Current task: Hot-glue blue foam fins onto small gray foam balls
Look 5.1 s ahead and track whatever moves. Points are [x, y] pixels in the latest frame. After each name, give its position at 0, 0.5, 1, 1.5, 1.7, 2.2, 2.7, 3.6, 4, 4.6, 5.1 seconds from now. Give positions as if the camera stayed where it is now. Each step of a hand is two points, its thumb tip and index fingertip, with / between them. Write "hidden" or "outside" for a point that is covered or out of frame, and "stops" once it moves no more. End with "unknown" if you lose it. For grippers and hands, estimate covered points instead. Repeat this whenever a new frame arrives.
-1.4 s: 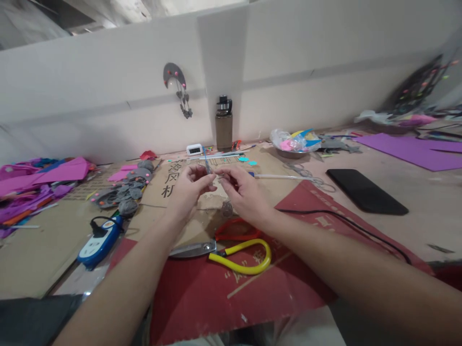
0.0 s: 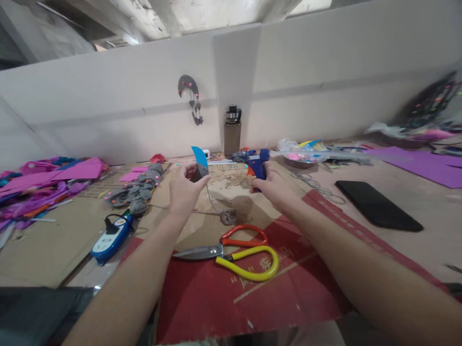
blue hot glue gun: [254, 161] [246, 165] [241, 170] [241, 171] [242, 171] [243, 171] [243, 171] [247, 167] [246, 168] [249, 166] [250, 163]
right hand: [251, 183]/[251, 170] [243, 180]/[237, 173] [239, 185]/[235, 181] [239, 185]/[235, 179] [240, 184]/[236, 177] [240, 185]/[236, 178] [240, 185]/[236, 176] [242, 183]/[238, 176] [241, 184]/[238, 177] [244, 181]/[241, 180] [248, 175]/[246, 179]

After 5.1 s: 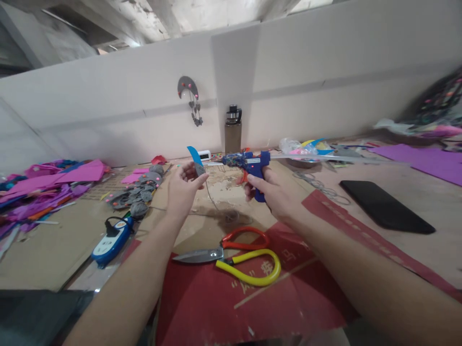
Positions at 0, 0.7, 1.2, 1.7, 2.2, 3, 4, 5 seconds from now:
blue foam fin with gray wrapped base: [197, 163] [207, 166] [213, 170] [215, 172] [216, 170] [221, 171] [223, 174] [130, 150]
blue hot glue gun: [250, 164] [257, 178] [262, 188] stops
left hand: [209, 174]/[198, 163] [216, 181]/[206, 164] [221, 184]/[212, 169] unknown
right hand: [248, 176]/[247, 181] [226, 178]/[229, 174] [217, 181]/[224, 184] [225, 176]/[231, 180] [230, 174]/[230, 176] [227, 176]/[229, 181] [222, 181]/[224, 185] [218, 207]/[212, 205]

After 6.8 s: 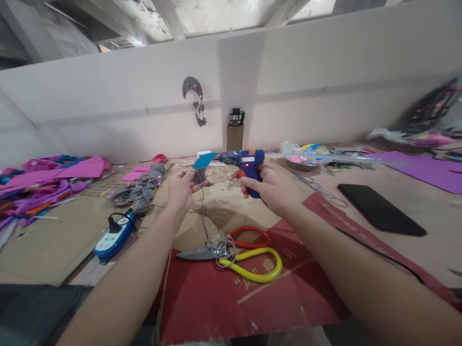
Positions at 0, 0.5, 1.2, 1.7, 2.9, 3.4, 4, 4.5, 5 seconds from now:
blue foam fin with gray wrapped base: [203, 166] [209, 169] [211, 170] [211, 168] [208, 165] [207, 165] [217, 165] [215, 166] [214, 167]
blue hot glue gun: [248, 163] [239, 171] [238, 173] [240, 171] [241, 169] hidden hidden [260, 192] [260, 192]
left hand: [197, 169]/[194, 172] [206, 170]/[202, 175] [208, 171]/[203, 176] [206, 170]/[201, 175] [201, 168]/[198, 172] [200, 167]/[197, 170] [212, 169]/[210, 172] [210, 168]/[208, 171] [208, 168]/[204, 172]
right hand: [241, 177]/[240, 172] [235, 185]/[232, 178] [234, 187]/[231, 183] [236, 186]/[236, 182] [237, 183]/[237, 178] unknown

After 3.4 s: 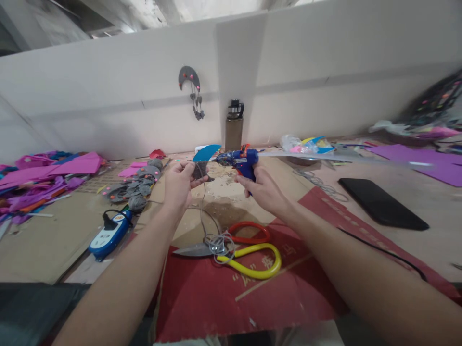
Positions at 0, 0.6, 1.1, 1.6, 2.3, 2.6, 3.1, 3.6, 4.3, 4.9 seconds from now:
blue foam fin with gray wrapped base: [204, 160] [214, 159] [212, 161] [211, 162] [217, 164] [218, 164] [219, 164] [220, 164] [224, 163] [217, 165]
left hand: [196, 162]/[194, 165] [209, 164]/[207, 166] [207, 163]/[205, 166] [204, 162]/[200, 167] [208, 164]/[206, 168] [209, 165]/[207, 168] [210, 165]/[211, 165] [209, 165]/[213, 164] [214, 166]/[210, 168] [224, 175]/[215, 169]

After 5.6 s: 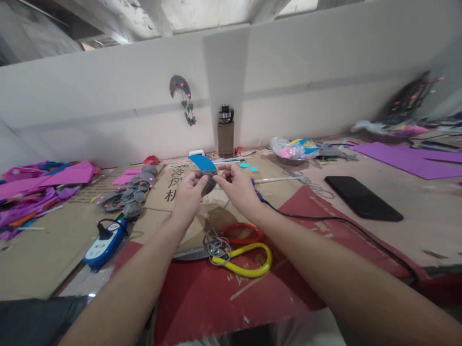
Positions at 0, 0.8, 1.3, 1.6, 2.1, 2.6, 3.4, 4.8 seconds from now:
blue foam fin with gray wrapped base: [206, 171] [209, 174] [208, 170] [209, 171] [209, 171] [191, 165] [187, 166] [194, 169]
blue hot glue gun: [256, 190] [256, 190] [256, 190] [256, 190] [256, 190] [256, 190] [240, 165] hidden
left hand: [209, 176]/[210, 176] [212, 176]/[208, 177] [210, 174]/[204, 175] [209, 175]/[206, 174] [208, 174]/[202, 176] [191, 169]/[186, 170] [189, 169]/[183, 171] [197, 171]/[193, 174]
right hand: [215, 176]/[218, 170] [218, 177]/[218, 177] [221, 175]/[221, 172] [221, 174]/[224, 169] [224, 172]/[223, 171] [232, 176]/[235, 182] [234, 180]/[237, 174] unknown

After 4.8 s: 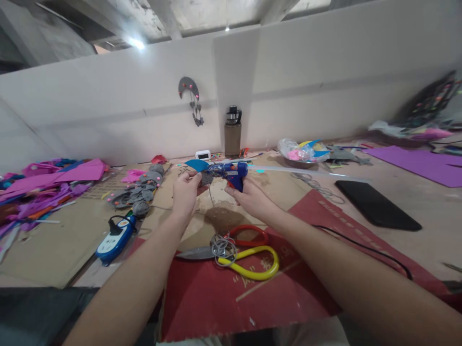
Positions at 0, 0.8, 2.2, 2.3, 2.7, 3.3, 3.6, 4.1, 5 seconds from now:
blue foam fin with gray wrapped base: [201, 170] [200, 169] [196, 165] [196, 165] [191, 163] [200, 166] [209, 169] [210, 170] [215, 174]
blue hot glue gun: hidden [237, 173] [242, 167] [243, 166] [246, 164] [244, 185] [251, 184] stops
left hand: [204, 173]/[200, 175] [203, 171]/[199, 174] [196, 170]/[191, 171] [194, 168]/[191, 170] [192, 168]/[187, 171] [201, 170]/[197, 172] [209, 175]/[208, 175] [212, 174]/[206, 177] [213, 176]/[210, 177]

